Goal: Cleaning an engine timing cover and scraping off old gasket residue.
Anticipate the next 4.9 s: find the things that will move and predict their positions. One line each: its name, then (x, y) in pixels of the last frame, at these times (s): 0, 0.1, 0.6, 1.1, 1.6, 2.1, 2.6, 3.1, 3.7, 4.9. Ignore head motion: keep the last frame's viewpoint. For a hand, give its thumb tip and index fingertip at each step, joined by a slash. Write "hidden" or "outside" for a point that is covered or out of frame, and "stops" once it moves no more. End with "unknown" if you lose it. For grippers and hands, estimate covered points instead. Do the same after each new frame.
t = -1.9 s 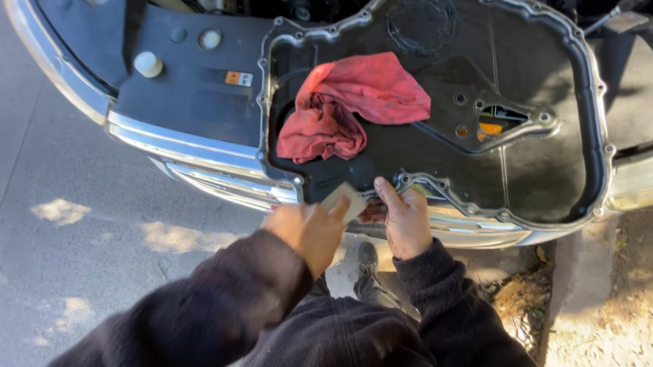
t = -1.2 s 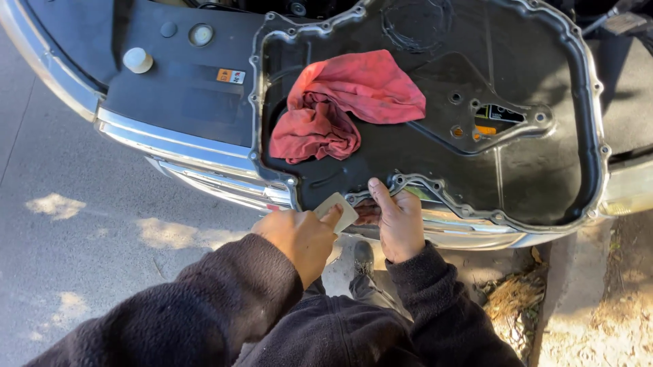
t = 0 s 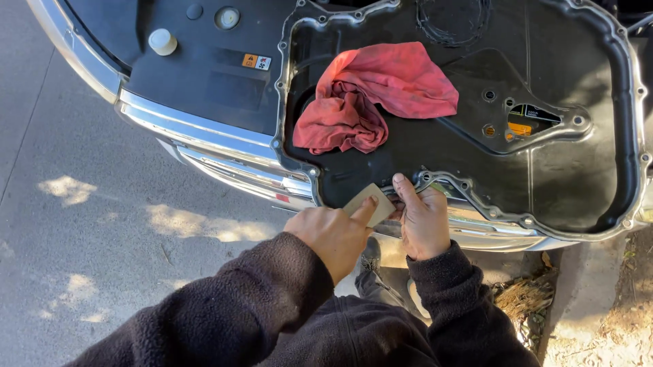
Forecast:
putty knife scraper with red and black handle: (357, 212) (351, 222) (346, 230) (345, 223) (309, 240) (263, 215) (302, 186) (340, 167) (379, 195) (357, 180)
black metal timing cover: (466, 104) (467, 101) (466, 105) (461, 101) (459, 103) (445, 114) (445, 110) (442, 105) (450, 105) (457, 108)
left hand: (359, 239)/(364, 206) (358, 243)/(362, 210) (353, 245)/(358, 212) (354, 240)/(351, 205) (309, 259)/(313, 204) (268, 219)/(275, 186) (299, 166)/(314, 156) (333, 185)/(346, 128) (362, 197)/(380, 173) (350, 192)/(375, 166)
right hand: (399, 179)/(395, 188) (400, 180)/(394, 189) (400, 182)/(393, 189) (399, 181)/(396, 199) (368, 192)/(367, 194) (372, 250)/(371, 237) (380, 225)/(375, 216) (378, 206)/(367, 208) (374, 210)/(364, 207) (383, 210)/(373, 205)

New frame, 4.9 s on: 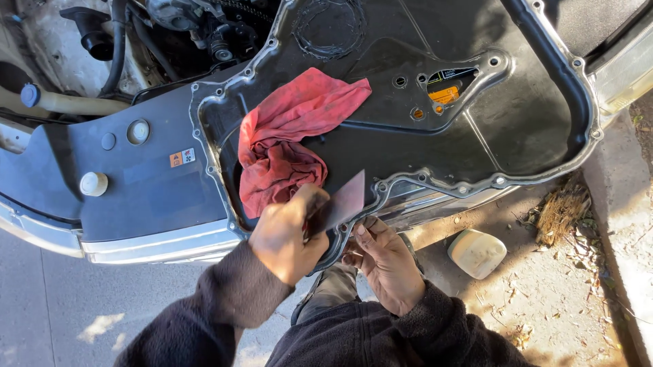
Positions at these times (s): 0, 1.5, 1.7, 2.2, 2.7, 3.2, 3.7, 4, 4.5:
putty knife scraper with red and black handle: (321, 217) (137, 186) stops
red rag: (291, 135) (246, 144) (274, 133) (204, 247) (251, 229) (280, 221) (334, 183) (327, 178) (400, 146)
black metal timing cover: (377, 105) (350, 114) stops
left hand: (317, 235)/(327, 201) (202, 206)/(196, 186) (260, 191)/(250, 163) (205, 283)/(201, 253) (344, 229)/(334, 234) (386, 197)/(381, 201) (447, 194)/(434, 193) (450, 193)/(442, 189) (532, 165)/(534, 160)
right hand: (361, 230)/(350, 229) (260, 315)/(256, 323) (269, 317)/(278, 310) (371, 256)/(416, 201) (391, 191)/(400, 140) (400, 199)/(408, 136) (447, 221)/(416, 120) (548, 167)/(581, 137) (608, 165)/(534, 160)

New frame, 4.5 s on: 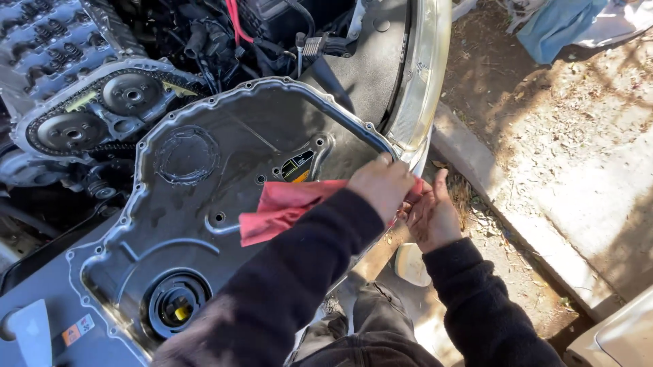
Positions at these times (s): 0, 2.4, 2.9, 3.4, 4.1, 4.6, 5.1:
red rag: (301, 204) (201, 188) (166, 186) (156, 178) stops
black metal timing cover: (240, 204) hidden hidden (262, 187) stops
left hand: (401, 186)/(401, 181) (194, 110)/(188, 110) (160, 142)/(151, 142) (170, 101)/(172, 93) (175, 100)/(175, 100) (173, 99)/(176, 100) (166, 94)/(168, 89)

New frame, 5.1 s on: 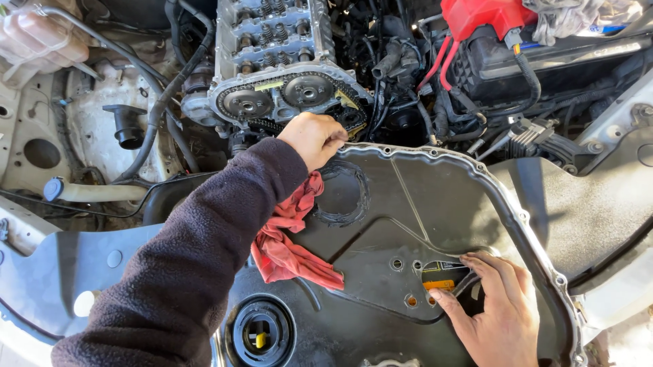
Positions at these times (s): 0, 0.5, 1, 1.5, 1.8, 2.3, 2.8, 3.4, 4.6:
red rag: (289, 236) (289, 236) (289, 236) (289, 236) (289, 236) (289, 236) (289, 236) (305, 252) (287, 253)
black metal timing cover: (374, 273) (374, 273) (374, 273) (374, 273) (381, 276) (379, 280) (379, 283) (386, 284) (396, 283)
left hand: (337, 143)/(341, 138) (349, 149)/(348, 147) (347, 148)/(345, 149) (349, 150)/(347, 145) (348, 151)/(347, 146) (341, 153)/(342, 146) (342, 153)/(343, 147) (313, 213)/(307, 186) (281, 200)/(283, 198)
right hand: (435, 294)/(466, 264) (440, 299)/(473, 269) (439, 304)/(473, 274) (402, 228)/(418, 194) (382, 168)/(390, 145) (381, 166)/(388, 144) (380, 168)/(388, 147) (382, 167)/(391, 148) (390, 162)/(395, 147)

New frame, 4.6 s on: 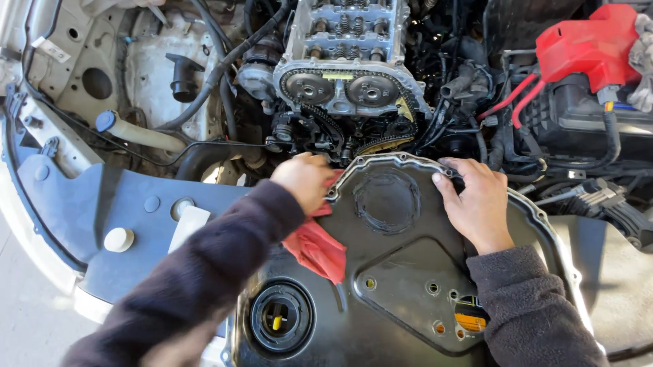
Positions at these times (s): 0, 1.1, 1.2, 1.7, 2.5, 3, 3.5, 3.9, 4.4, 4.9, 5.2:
putty knife scraper with red and black handle: (186, 232) (181, 248) (170, 242) (331, 177) (332, 176) (337, 180) (343, 179) (341, 183) (350, 178) (328, 179) (339, 181)
red rag: (314, 236) (297, 262) stops
black metal timing cover: (406, 291) (395, 285) (393, 282) (404, 288) (403, 277) (403, 280) (402, 289) (400, 289) (399, 288) (398, 290) (403, 292)
left hand: (318, 186)/(321, 184) (180, 274)/(167, 237) (170, 270)/(167, 227) (323, 193)/(343, 167) (341, 189)/(356, 165) (347, 194)/(357, 168) (349, 194)/(354, 169) (349, 196)/(353, 169) (353, 194)/(358, 168) (338, 194)/(343, 170) (344, 194)/(351, 167)
right hand: (436, 178)/(444, 165) (431, 185)/(442, 167) (423, 187)/(439, 164) (389, 171)/(401, 160) (392, 160)/(401, 162) (399, 153)/(398, 166) (399, 154)/(400, 172) (400, 151)/(400, 173) (396, 149)/(398, 172) (397, 149)/(399, 173) (400, 149)/(404, 174)

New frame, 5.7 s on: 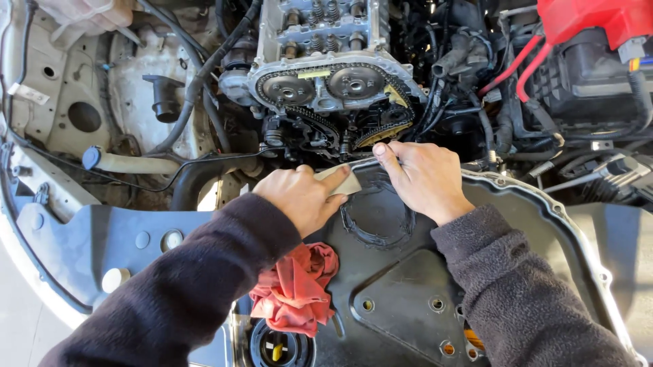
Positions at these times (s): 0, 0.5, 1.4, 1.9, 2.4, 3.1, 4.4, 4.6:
putty knife scraper with red and black handle: (335, 181) (332, 185) (335, 160) (337, 149) (339, 139) (299, 131) (309, 212) (301, 216)
black metal timing cover: (406, 300) (406, 299) (404, 296) (406, 293) (408, 291) (404, 284) (408, 300) (407, 301)
left hand: (341, 197)/(345, 167) (336, 203)/(341, 174) (338, 176)/(335, 169) (345, 174)/(332, 158) (352, 156)/(338, 146) (310, 148)/(298, 128) (316, 226)/(316, 200) (308, 231)/(307, 204)
right hand: (385, 147)/(395, 171) (383, 144)/(392, 169) (381, 143)/(388, 165) (384, 145)/(399, 166) (392, 139)/(398, 169) (399, 147)/(401, 174) (389, 147)/(399, 171) (388, 148)/(398, 171)

